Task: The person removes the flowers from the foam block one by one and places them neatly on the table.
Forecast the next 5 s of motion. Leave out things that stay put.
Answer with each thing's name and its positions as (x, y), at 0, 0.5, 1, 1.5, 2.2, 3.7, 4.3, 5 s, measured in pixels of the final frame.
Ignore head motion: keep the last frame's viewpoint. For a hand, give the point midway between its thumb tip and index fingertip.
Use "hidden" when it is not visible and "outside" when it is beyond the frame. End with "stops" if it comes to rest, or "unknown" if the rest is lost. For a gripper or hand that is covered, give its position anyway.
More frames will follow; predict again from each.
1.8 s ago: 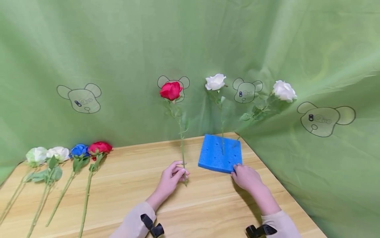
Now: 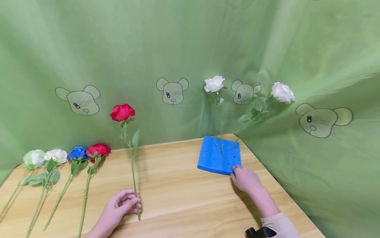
small red rose with leafy stem: (132, 155) (116, 167) (118, 178) (114, 178) (124, 181) stops
left hand: (148, 196) (133, 203) (131, 204) (125, 202) (112, 192) (189, 140) (210, 138) (226, 145)

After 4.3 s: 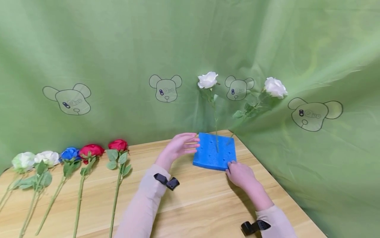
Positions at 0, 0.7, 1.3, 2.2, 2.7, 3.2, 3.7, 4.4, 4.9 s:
small white rose with thin stem: (214, 110) (214, 110) (216, 109) (212, 111) (205, 112) (202, 111) (199, 114) (192, 124) (186, 130)
left hand: (205, 135) (221, 141) (227, 141) (227, 143) (226, 142) (223, 142) (220, 146) (211, 158) (203, 167)

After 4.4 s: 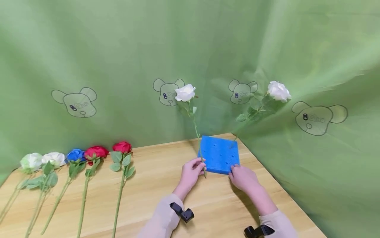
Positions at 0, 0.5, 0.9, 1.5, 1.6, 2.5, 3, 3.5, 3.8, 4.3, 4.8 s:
small white rose with thin stem: (195, 126) (189, 133) (174, 142) (157, 157) (155, 160) (153, 178) stops
left hand: (214, 161) (206, 170) (192, 179) (177, 193) (175, 195) (170, 201) (171, 200) (165, 197) (163, 196) (160, 190) (177, 166)

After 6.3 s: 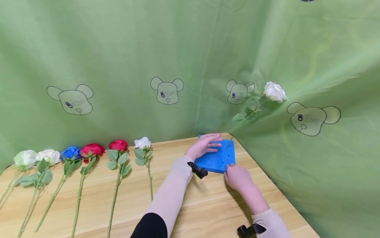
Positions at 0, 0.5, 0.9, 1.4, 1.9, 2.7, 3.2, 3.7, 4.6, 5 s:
large white rose with leafy stem: (252, 114) (252, 114) (253, 115) (251, 119) (233, 114) (220, 110) (210, 117) (200, 126) (175, 162) (169, 170)
left hand: (229, 135) (234, 139) (240, 141) (239, 142) (236, 142) (231, 144) (225, 152) (217, 169) (196, 197) (192, 197)

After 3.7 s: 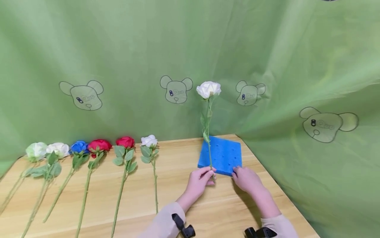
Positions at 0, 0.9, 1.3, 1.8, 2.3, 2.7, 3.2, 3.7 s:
large white rose with leafy stem: (208, 126) (181, 162) (175, 169) stops
left hand: (224, 171) (201, 199) (197, 198) (196, 195) (190, 197) (176, 178) (138, 165) unknown
right hand: (241, 171) (241, 171) (241, 170) (241, 171) (240, 170) (241, 172) (240, 162) unknown

